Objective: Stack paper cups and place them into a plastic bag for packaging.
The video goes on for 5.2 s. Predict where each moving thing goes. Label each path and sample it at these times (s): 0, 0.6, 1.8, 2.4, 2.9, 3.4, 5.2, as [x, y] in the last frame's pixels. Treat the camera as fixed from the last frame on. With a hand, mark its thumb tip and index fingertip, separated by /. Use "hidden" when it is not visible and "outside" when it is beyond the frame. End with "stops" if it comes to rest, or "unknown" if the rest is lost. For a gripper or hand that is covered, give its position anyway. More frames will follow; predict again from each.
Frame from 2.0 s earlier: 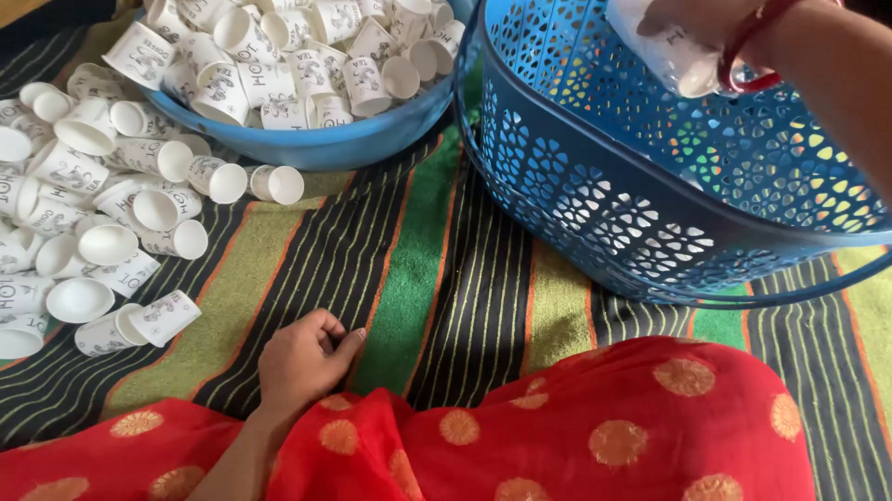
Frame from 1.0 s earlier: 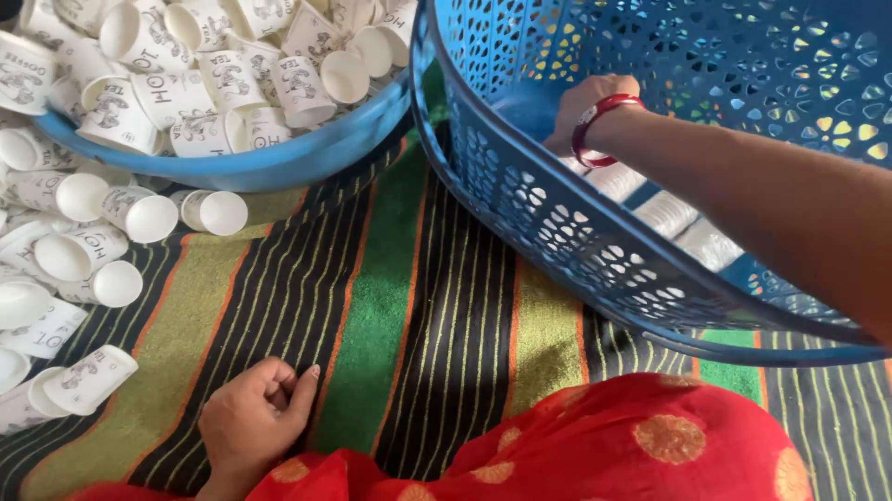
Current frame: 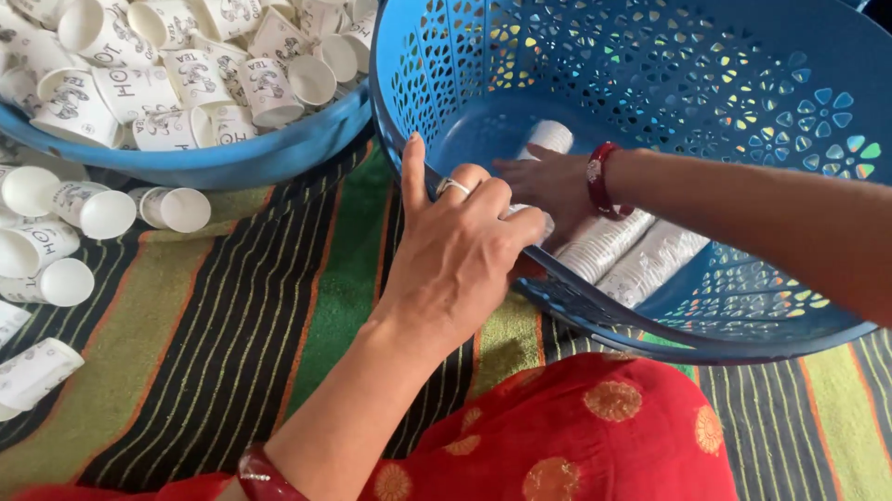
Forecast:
plastic-wrapped stack of paper cups: [541, 156] [515, 169] [541, 174] [539, 181] [524, 189] [524, 189] hidden
blue perforated plastic basket: [634, 174] [611, 174] [605, 178] [615, 184] [622, 180] [611, 177] [666, 202]
left hand: [508, 231]/[526, 235] [502, 228]/[524, 221] [494, 221]/[514, 222] [498, 211]/[512, 222] [500, 210]/[518, 218] [498, 206]/[516, 220] [537, 216]/[577, 227]
right hand: [552, 262]/[488, 213] [531, 271]/[509, 224] [527, 173]/[566, 127] [545, 158]/[589, 158] [579, 176]/[636, 189] [569, 124]/[605, 149] outside/[871, 62]

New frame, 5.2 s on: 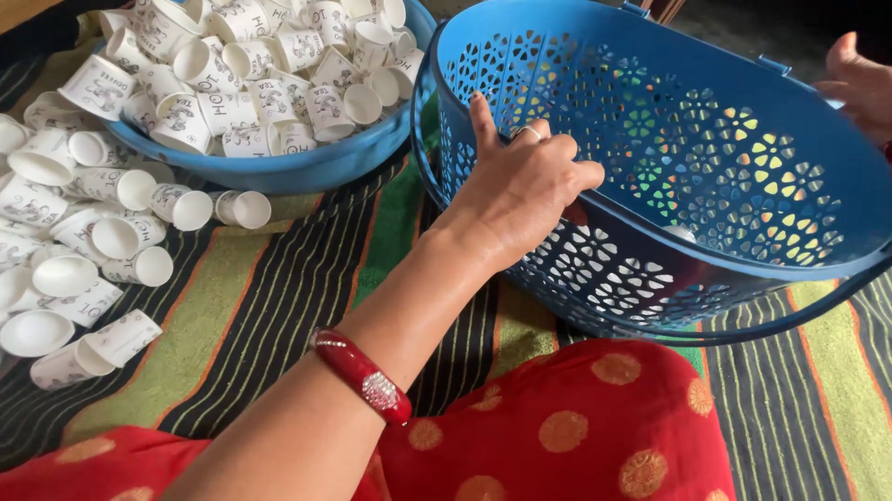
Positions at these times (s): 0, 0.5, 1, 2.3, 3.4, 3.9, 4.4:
blue perforated plastic basket: [655, 174] [678, 171] [527, 239] stops
stack of printed paper cups: [123, 338] [123, 338] [123, 338] [161, 354] [254, 354] stops
white printed paper cup: [70, 365] [70, 365] [70, 365] [70, 365] hidden [84, 331] [65, 302]
left hand: [557, 177]/[587, 188] [515, 244]/[539, 183] [264, 406]/[253, 402] [203, 358]/[150, 317] [125, 315]/[68, 307] [140, 308]/[82, 311] [138, 320]/[105, 283]

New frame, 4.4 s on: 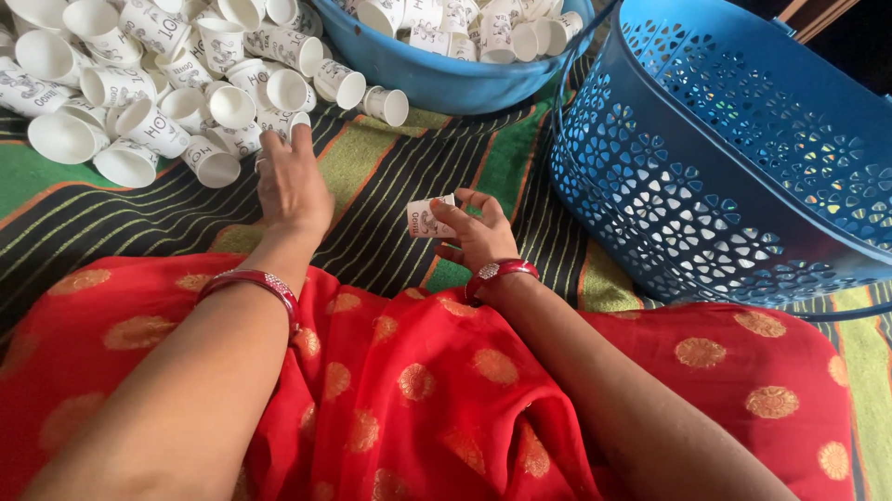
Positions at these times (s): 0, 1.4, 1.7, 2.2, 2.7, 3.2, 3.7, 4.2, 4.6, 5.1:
stack of printed paper cups: [431, 217] [434, 206] [431, 205] [433, 203] [428, 204] [423, 203] [417, 204] [437, 195] stops
white printed paper cup: [212, 160] [212, 160] [225, 160] [243, 159] [260, 159] [307, 146] [390, 165] [414, 180] hidden hidden
left hand: [310, 175]/[301, 133] [357, 155]/[333, 142] [280, 156]/[225, 127] [251, 167]/[229, 147] [258, 165]/[229, 146] [337, 168]/[304, 158] [410, 160]/[384, 161] [439, 175]/[413, 183] [339, 137]/[313, 135] [274, 146]/[233, 136]
right hand: [437, 202]/[458, 193] [437, 211]/[458, 196] [436, 208]/[458, 194] [438, 208]/[458, 194] [432, 209]/[455, 193] [425, 212]/[449, 191] [414, 221]/[443, 192] [423, 210]/[458, 186] stops

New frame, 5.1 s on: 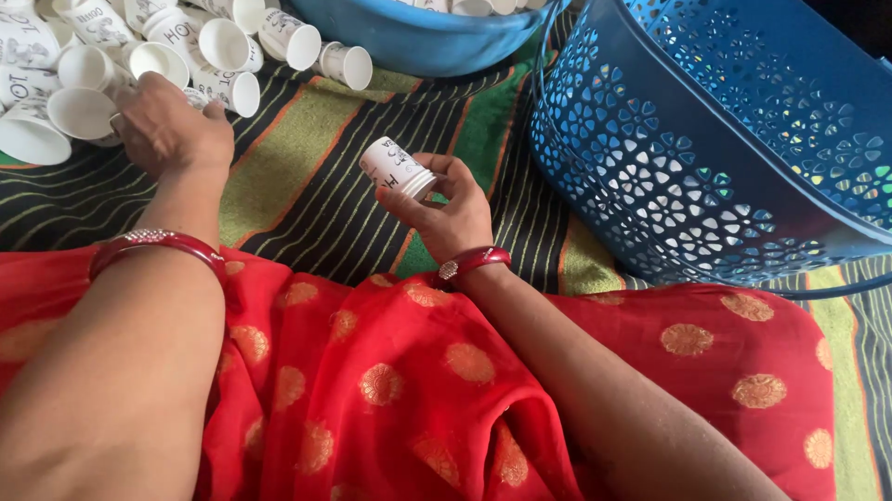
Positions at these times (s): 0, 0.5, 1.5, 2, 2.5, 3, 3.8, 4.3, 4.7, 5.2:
stack of printed paper cups: [397, 170] [396, 169] [396, 174] [390, 171] [388, 175] [389, 171] [381, 178] stops
white printed paper cup: [187, 108] [199, 111] [378, 159] hidden hidden hidden hidden hidden hidden hidden
white printed paper cup: [33, 135] [33, 135] [33, 135] hidden hidden hidden [311, 139] [359, 164] hidden hidden
left hand: [216, 111]/[165, 98] [233, 131]/[163, 91] [401, 162]/[379, 152] [126, 96]/outside [79, 87]/outside [53, 109]/outside [306, 119]/[292, 125] [360, 152]/[350, 163] [337, 130]/[319, 157] [159, 137]/[44, 94]
right hand: [383, 191]/[416, 163] [380, 193]/[414, 162] [379, 193]/[409, 164] [378, 192]/[405, 163] [378, 195]/[406, 166] [376, 192]/[404, 164] [368, 205]/[399, 166] stops

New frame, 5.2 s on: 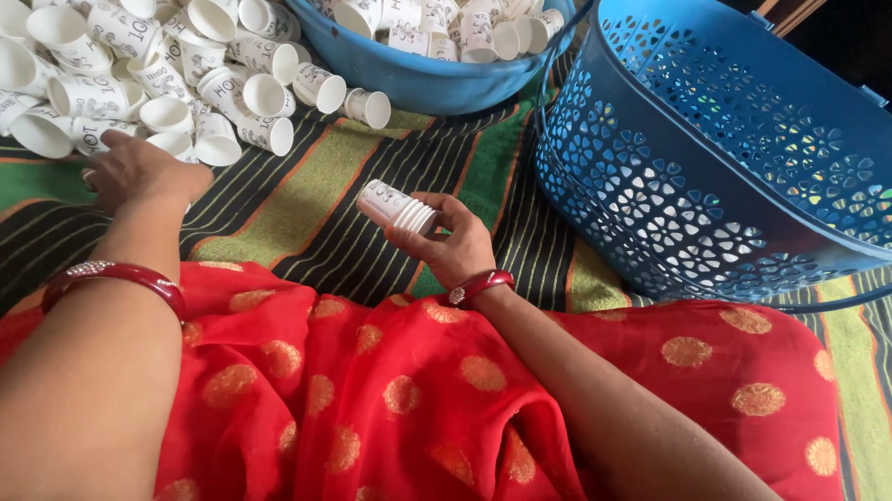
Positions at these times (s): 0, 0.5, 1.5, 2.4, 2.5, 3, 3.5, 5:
white printed paper cup: hidden hidden [329, 182] [362, 210] [360, 209] hidden hidden hidden
white printed paper cup: [173, 147] [173, 147] [173, 147] [173, 147] [173, 147] [152, 155] [175, 166] [340, 176]
left hand: [204, 180]/[111, 148] [197, 193]/[137, 175] [354, 158]/[326, 163] [403, 193]/[380, 196] [403, 189]/[383, 196] [254, 176]/[190, 131] [252, 198]/[213, 162] [355, 156]/[339, 169]

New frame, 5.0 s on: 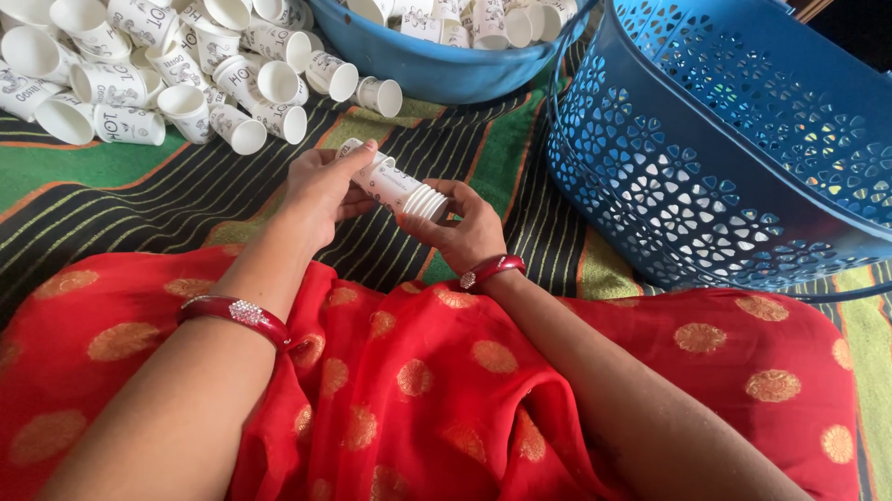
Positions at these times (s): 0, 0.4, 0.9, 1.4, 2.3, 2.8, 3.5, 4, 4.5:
white printed paper cup: [360, 159] [373, 164] [393, 179] hidden hidden hidden hidden hidden hidden
white printed paper cup: [240, 129] [240, 129] [240, 129] [240, 129] [239, 128] [260, 140] [381, 177] [404, 187] hidden
left hand: [370, 143]/[354, 157] [383, 152]/[370, 163] [410, 175]/[390, 178] [366, 139]/[337, 154] [309, 170]/[251, 124] [274, 153]/[241, 127] [374, 147]/[373, 155] [406, 161]/[395, 180] [321, 209]/[286, 185]

